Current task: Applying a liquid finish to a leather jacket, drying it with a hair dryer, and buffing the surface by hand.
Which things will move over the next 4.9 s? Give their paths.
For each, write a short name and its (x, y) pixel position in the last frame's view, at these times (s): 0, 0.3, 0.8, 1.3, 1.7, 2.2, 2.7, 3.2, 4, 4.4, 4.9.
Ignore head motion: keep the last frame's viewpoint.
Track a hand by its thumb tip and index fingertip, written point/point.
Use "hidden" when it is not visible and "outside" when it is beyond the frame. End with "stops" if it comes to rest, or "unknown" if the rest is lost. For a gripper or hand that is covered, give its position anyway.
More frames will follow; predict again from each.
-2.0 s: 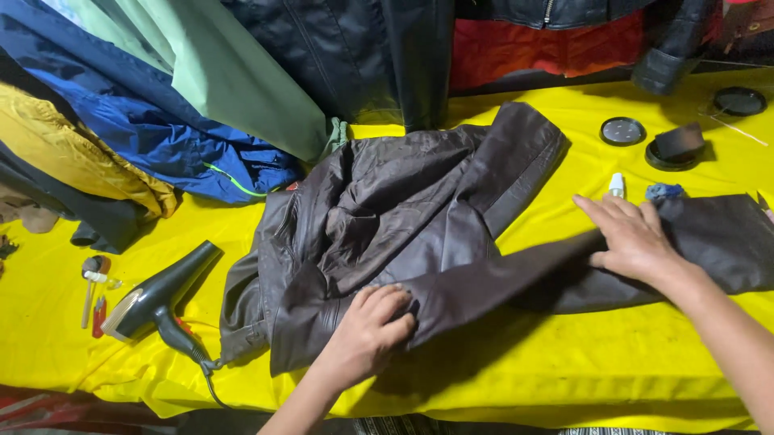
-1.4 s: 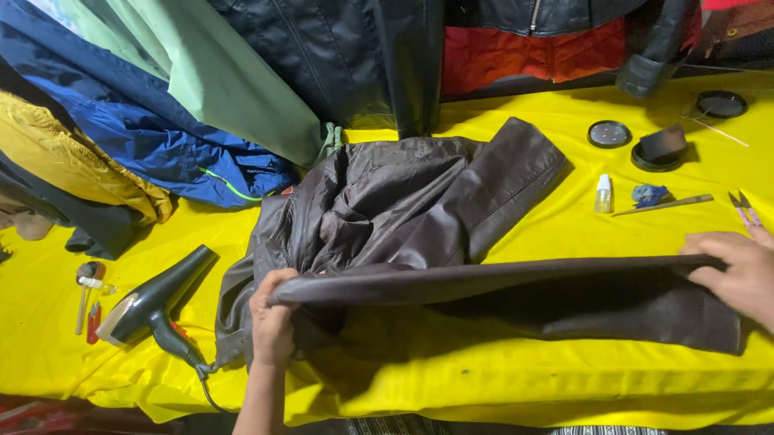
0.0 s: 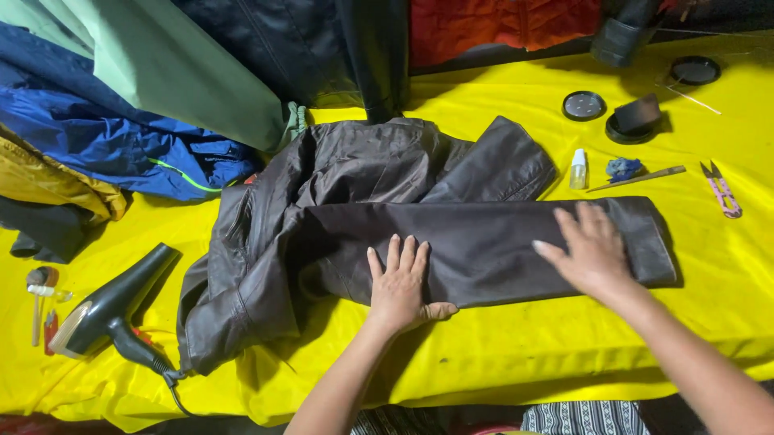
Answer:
small blue cloth wad: (624, 169) (624, 169) (624, 169) (624, 169) (622, 171) (584, 166) (437, 224) (455, 261) (439, 217) (462, 242) (456, 261)
left hand: (456, 314)/(425, 246) (458, 312)/(426, 248) (465, 277)/(430, 222) (470, 287)/(431, 224) (469, 286)/(430, 222) (468, 285)/(430, 218) (442, 279)/(408, 219) (441, 278)/(406, 217) (441, 278)/(409, 217) (441, 278)/(409, 217) (441, 286)/(419, 221)
right hand: (538, 246)/(558, 211) (456, 254)/(452, 222) (568, 257)/(573, 224) (590, 250)/(602, 222) (632, 177)/(617, 162) (583, 175)/(582, 159) (442, 231)/(434, 216) (471, 263)/(458, 254) (445, 219)/(442, 209) (470, 244)/(467, 238) (466, 266)/(459, 255)

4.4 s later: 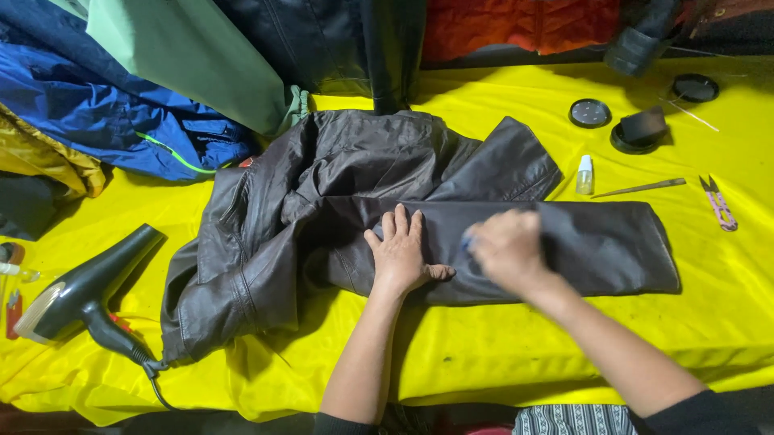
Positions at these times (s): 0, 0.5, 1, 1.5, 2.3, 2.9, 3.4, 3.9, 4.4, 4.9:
small blue cloth wad: (469, 242) (461, 261) (477, 243) (518, 257) (473, 292) (527, 273) (479, 264) (434, 269) (427, 247) (425, 218)
left hand: (448, 277)/(417, 213) (449, 285)/(427, 218) (446, 297)/(428, 223) (439, 289)/(425, 219) (420, 286)/(424, 226) (425, 294)/(427, 240) (424, 293)/(428, 241) (423, 294)/(419, 217) stops
right hand: (475, 244)/(473, 238) (469, 266)/(462, 255) (482, 243)/(479, 233) (520, 265)/(519, 248) (483, 296)/(475, 285) (531, 279)/(525, 266) (483, 268)/(479, 255) (443, 274)/(437, 259) (431, 252)/(425, 239) (431, 226)/(426, 214)

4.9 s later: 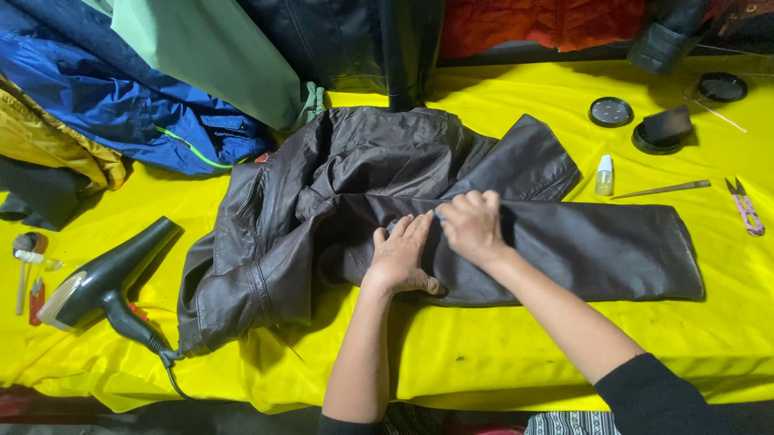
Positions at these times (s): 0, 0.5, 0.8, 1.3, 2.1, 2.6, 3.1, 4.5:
small blue cloth wad: (440, 216) (478, 258) (485, 275) (503, 299) (582, 226) (641, 171) stops
small spray bottle with white top: (605, 176) (605, 176) (605, 176) (605, 176) (606, 170) (578, 166) (490, 206) (544, 217)
left hand: (437, 293)/(429, 213) (439, 294)/(432, 226) (452, 294)/(434, 226) (448, 295)/(434, 225) (449, 296)/(434, 223) (449, 293)/(434, 221) (446, 295)/(433, 225) (444, 295)/(437, 227)
right hand: (445, 224)/(440, 212) (485, 261)/(480, 248) (490, 276)/(486, 264) (508, 302)/(501, 291) (591, 166)/(613, 161) (573, 175)/(565, 143) (478, 215)/(473, 186) (532, 222)/(522, 196)

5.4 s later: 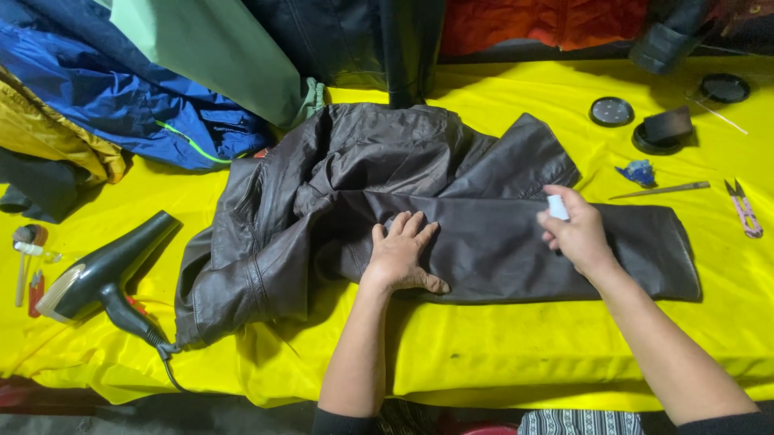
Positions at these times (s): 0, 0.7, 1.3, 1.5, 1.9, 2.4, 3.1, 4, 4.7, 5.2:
small spray bottle with white top: (559, 215) (513, 237) (567, 257) (537, 271) (494, 275) (520, 273) (550, 280) (527, 269) (550, 223) (466, 226)
left hand: (445, 294)/(434, 226) (445, 292)/(436, 225) (447, 292)/(436, 226) (446, 290)/(436, 227) (450, 285)/(440, 224) (441, 274)/(454, 227) (461, 298)/(455, 250) (456, 297)/(453, 240) (450, 279)/(426, 220) (441, 283)/(423, 219)
right hand: (540, 215)/(547, 188) (494, 244)/(499, 212) (549, 259)/(552, 226) (516, 277)/(514, 235) (479, 292)/(471, 260) (503, 280)/(497, 253) (543, 284)/(527, 263) (515, 289)/(511, 255) (532, 230)/(537, 196) (451, 235)/(447, 208)

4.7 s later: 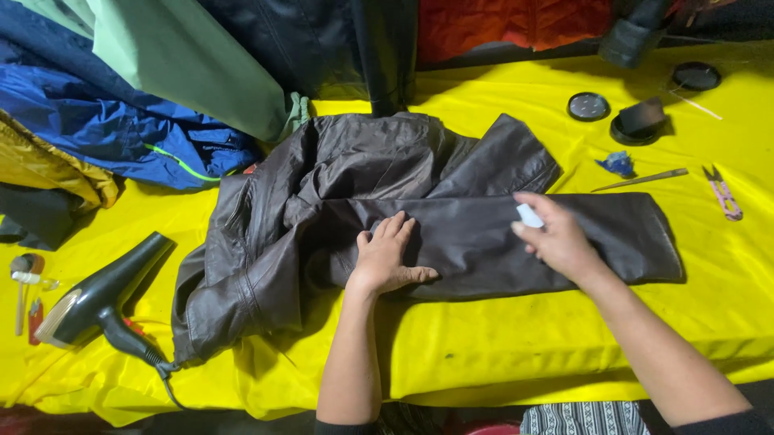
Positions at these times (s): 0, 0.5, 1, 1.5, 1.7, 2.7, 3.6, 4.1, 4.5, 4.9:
small spray bottle with white top: (532, 220) (451, 228) (430, 214) (489, 228) (508, 209) (484, 211) (512, 265) (542, 255) (529, 259) (497, 252)
left hand: (437, 280)/(411, 224) (430, 285)/(409, 224) (428, 285)/(406, 225) (432, 275)/(406, 219) (417, 280)/(390, 218) (430, 278)/(403, 218) (453, 286)/(437, 233) (444, 280)/(456, 256) (459, 298)/(454, 252) (456, 298)/(453, 245)
right hand: (515, 227)/(518, 194) (436, 237)/(431, 211) (413, 219)/(412, 198) (474, 239)/(472, 214) (492, 216)/(488, 192) (465, 211)/(468, 192) (497, 278)/(494, 241) (527, 265)/(523, 229) (515, 262)/(499, 237) (484, 259)/(474, 234)

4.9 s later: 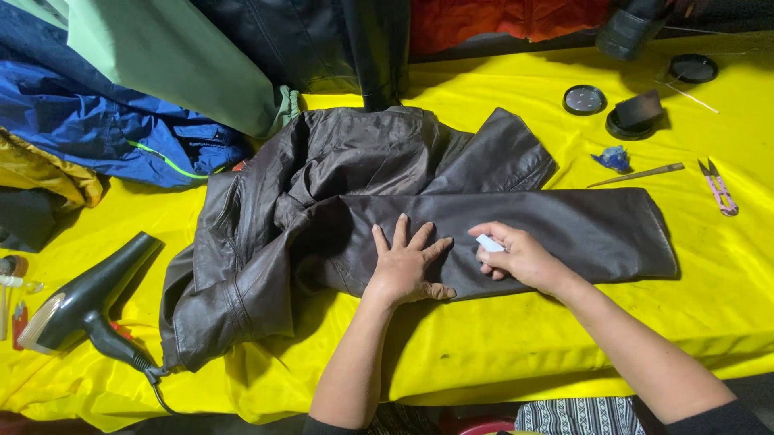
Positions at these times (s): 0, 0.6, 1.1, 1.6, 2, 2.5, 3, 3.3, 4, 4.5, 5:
small spray bottle with white top: (493, 248) (502, 252) (547, 254) (501, 237) (478, 209) (518, 270) (612, 168) (597, 164) (607, 170) stops
pink thread snips: (718, 187) (718, 187) (718, 187) (718, 187) (718, 187) (718, 187) (718, 187) (718, 187) (719, 184) (630, 217) (528, 254)
left hand: (453, 295)/(449, 242) (454, 297)/(449, 241) (487, 288)/(491, 257) (481, 285)/(475, 238) (480, 288)/(469, 238) (486, 288)/(469, 235) (486, 291)/(469, 233) (481, 278)/(471, 233) (469, 265)/(465, 256) (462, 257)/(458, 258) (468, 275)/(471, 260)
right hand: (481, 256)/(471, 230) (490, 259)/(480, 233) (530, 259)/(520, 227) (487, 250)/(481, 220) (462, 214)/(462, 189) (506, 284)/(494, 256) (598, 175)/(596, 149) (593, 167)/(590, 135) (699, 191)/(715, 189) (587, 267)/(592, 246) (516, 268)/(520, 264)

